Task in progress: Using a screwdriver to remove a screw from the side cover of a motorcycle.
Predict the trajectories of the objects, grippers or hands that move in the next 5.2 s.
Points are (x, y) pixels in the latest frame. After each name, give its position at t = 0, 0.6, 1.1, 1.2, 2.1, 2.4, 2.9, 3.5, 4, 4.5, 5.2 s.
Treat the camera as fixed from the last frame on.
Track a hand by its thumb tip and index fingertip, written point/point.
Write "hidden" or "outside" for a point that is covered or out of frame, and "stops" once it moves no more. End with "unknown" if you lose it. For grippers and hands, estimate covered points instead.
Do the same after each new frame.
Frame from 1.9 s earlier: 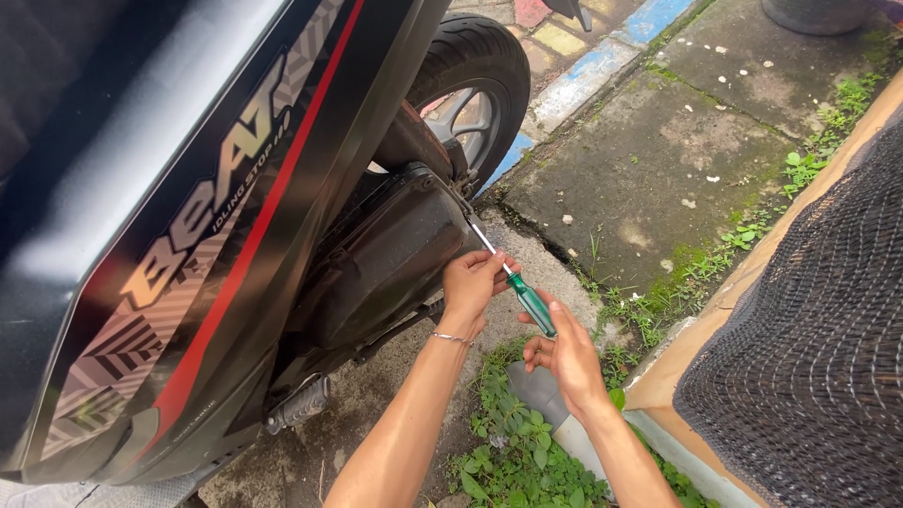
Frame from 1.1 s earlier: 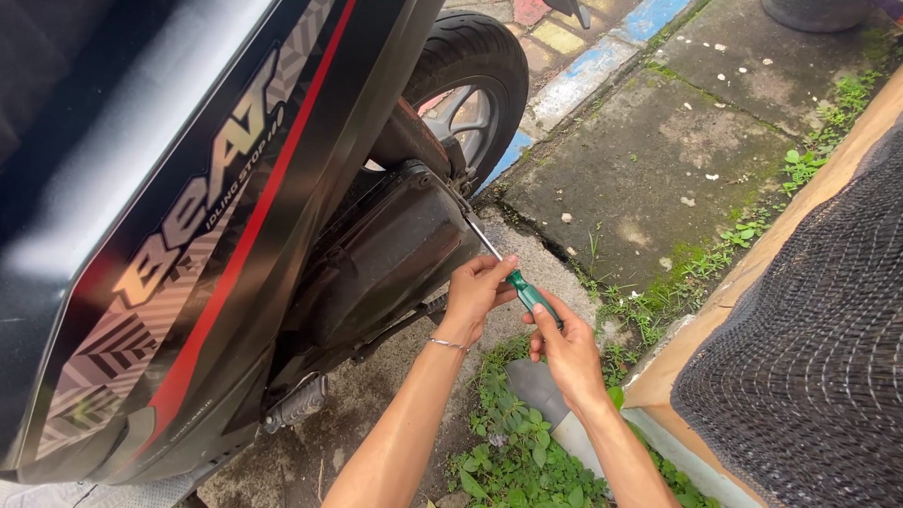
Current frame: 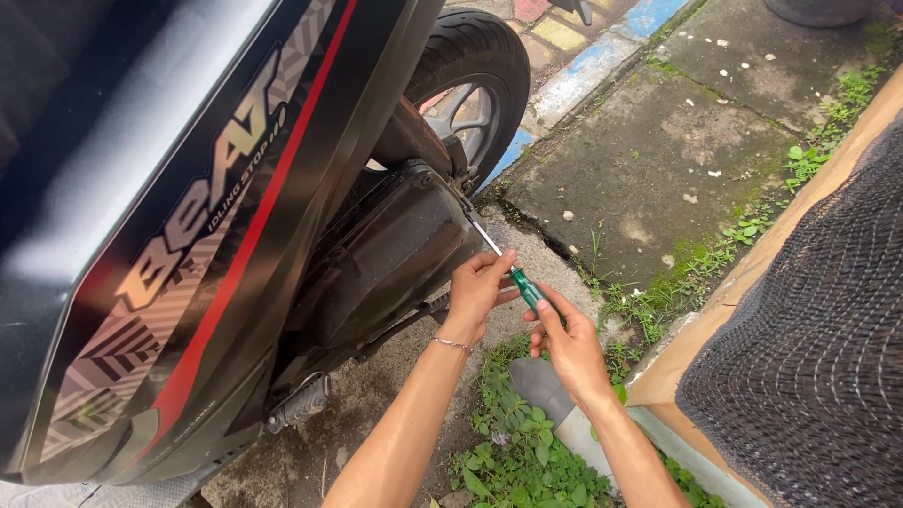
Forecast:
right hand: (545, 307)/(537, 288) (562, 301)/(540, 289) (554, 303)/(540, 291) (553, 304)/(540, 290) (557, 302)/(535, 306) (548, 309)/(538, 298) (546, 315)/(545, 286) (548, 306)/(539, 287) (539, 296)/(538, 290) (528, 307)/(534, 291) (530, 303)/(530, 294)

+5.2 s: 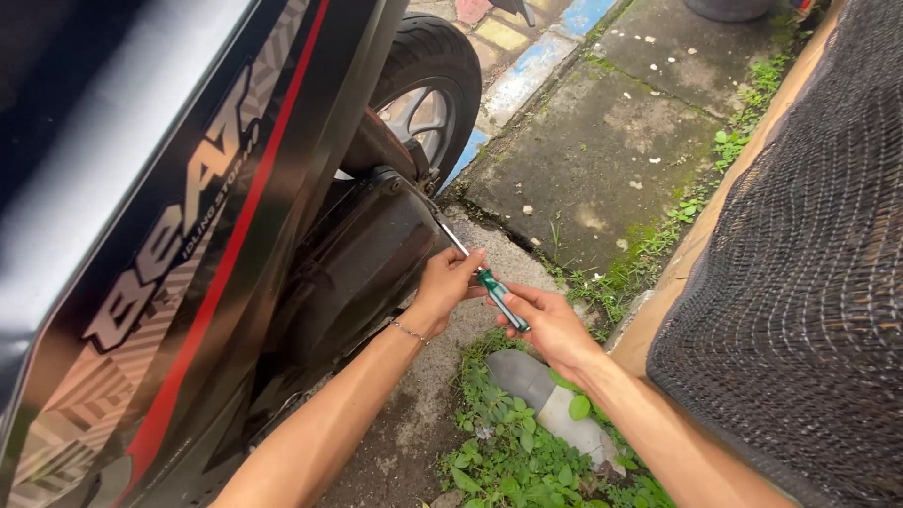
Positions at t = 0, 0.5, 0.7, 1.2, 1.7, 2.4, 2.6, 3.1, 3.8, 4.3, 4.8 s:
right hand: (505, 299)/(503, 290) (521, 283)/(498, 288) (523, 288)/(492, 305) (512, 297)/(503, 300) (507, 303)/(504, 294) (519, 286)/(509, 299) (512, 293)/(509, 290) (515, 291)/(504, 288) (508, 291)/(504, 282) (503, 223)/(489, 233) (471, 194)/(449, 214)

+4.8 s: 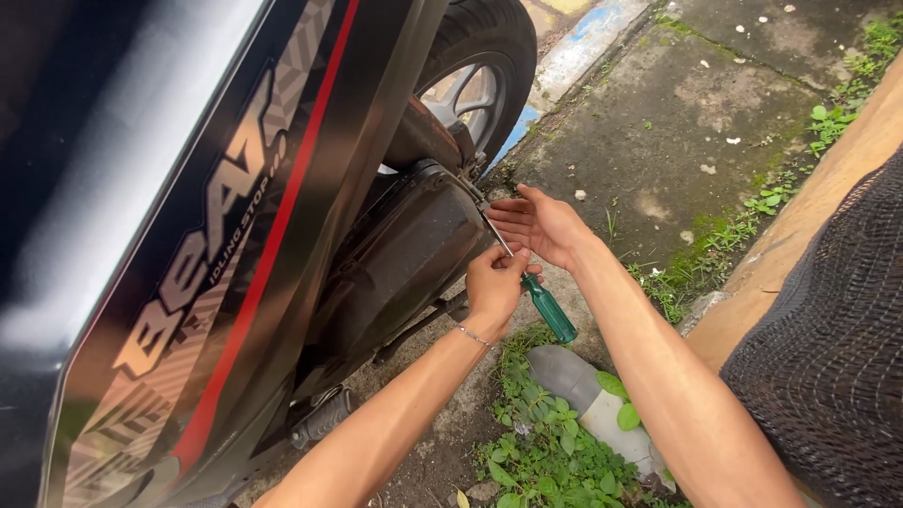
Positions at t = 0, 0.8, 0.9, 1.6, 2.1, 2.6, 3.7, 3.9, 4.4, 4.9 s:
green-handled screwdriver: (529, 281) (531, 282) (530, 283) (530, 299) (526, 311) (518, 314) (497, 375) (481, 379) (465, 372) (461, 371)
small black screw: (481, 212) (481, 212) (481, 212) (481, 212) (482, 210) (482, 212) (499, 230) (516, 232) (589, 333) (537, 339)
left hand: (525, 251)/(525, 249) (518, 252)/(519, 244) (517, 251)/(520, 243) (520, 258)/(539, 259) (523, 274)/(543, 277) (516, 277)/(533, 280) (507, 389)/(499, 389) (492, 395)/(485, 387) (462, 386)/(472, 382) (446, 389)/(463, 385)
right hand: (520, 184)/(495, 204) (515, 180)/(490, 201) (515, 180)/(490, 202) (498, 190)/(484, 215) (479, 205)/(479, 217) (480, 209)/(481, 214) (504, 230)/(494, 228) (529, 234)/(512, 230) (604, 356)/(606, 335) (525, 397)/(568, 372)

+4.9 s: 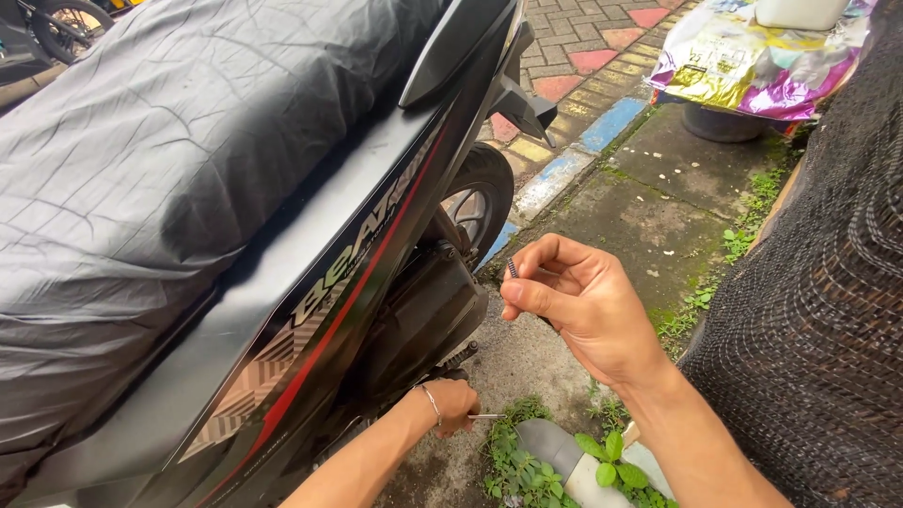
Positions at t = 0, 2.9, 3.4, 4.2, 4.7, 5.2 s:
green-handled screwdriver: (459, 415) hidden hidden hidden (488, 376) (494, 412)
small black screw: (512, 270) outside outside outside stops
right hand: (508, 292)/(525, 282) outside outside (497, 342)/(486, 359) (497, 421)/(511, 425) (513, 447)/(502, 424)

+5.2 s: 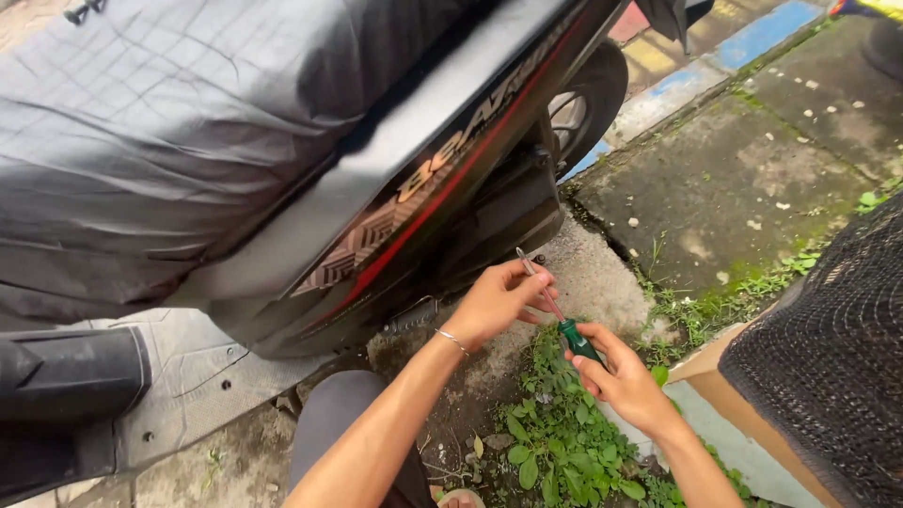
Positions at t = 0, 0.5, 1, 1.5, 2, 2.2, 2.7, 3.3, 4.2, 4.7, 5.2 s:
green-handled screwdriver: (566, 325) (575, 359) (583, 361) (563, 330) (531, 299) (526, 319) (509, 327) (488, 332) (471, 336) (459, 324) (452, 320)
left hand: (546, 277)/(552, 286) (479, 288)/(478, 277) (450, 300)/(446, 319) (455, 310)/(441, 327) (450, 309)/(441, 311) (447, 316)/(446, 311) (440, 304)/(447, 296) (455, 315)/(447, 309) (459, 318)/(465, 319) (424, 317)/(424, 317) (435, 306)/(421, 286)
right hand: (576, 359)/(568, 337) (576, 377)/(560, 367) (583, 384)/(569, 374) (578, 349)/(555, 350) (549, 318)/(521, 324) (548, 332)/(522, 331) (527, 345)/(504, 337) (504, 344)/(486, 333) (491, 347)/(466, 330) (473, 339)/(457, 320) (466, 336)/(455, 311)

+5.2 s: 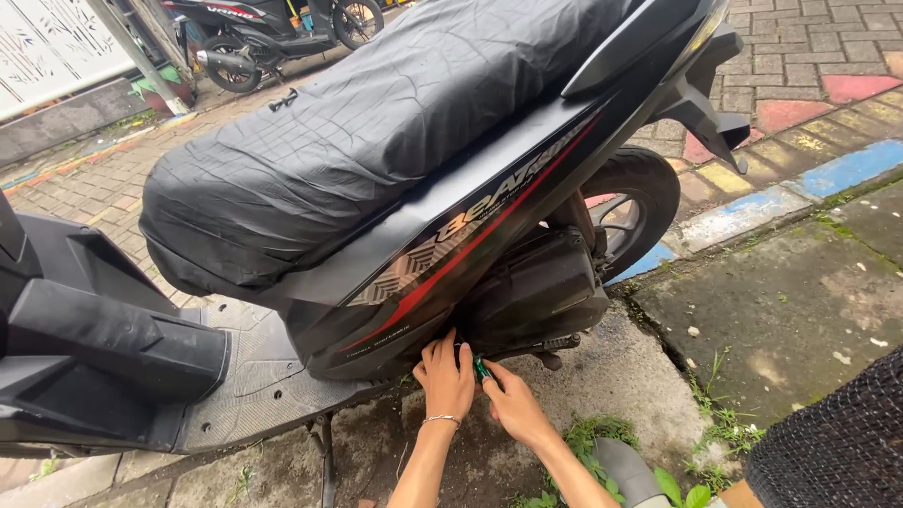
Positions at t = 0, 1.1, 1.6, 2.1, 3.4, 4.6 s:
right hand: (486, 378)/(482, 357) (482, 383)/(487, 352) (480, 378)/(486, 353) (484, 373)/(484, 362) (487, 366)/(490, 384) (484, 364)/(477, 376)

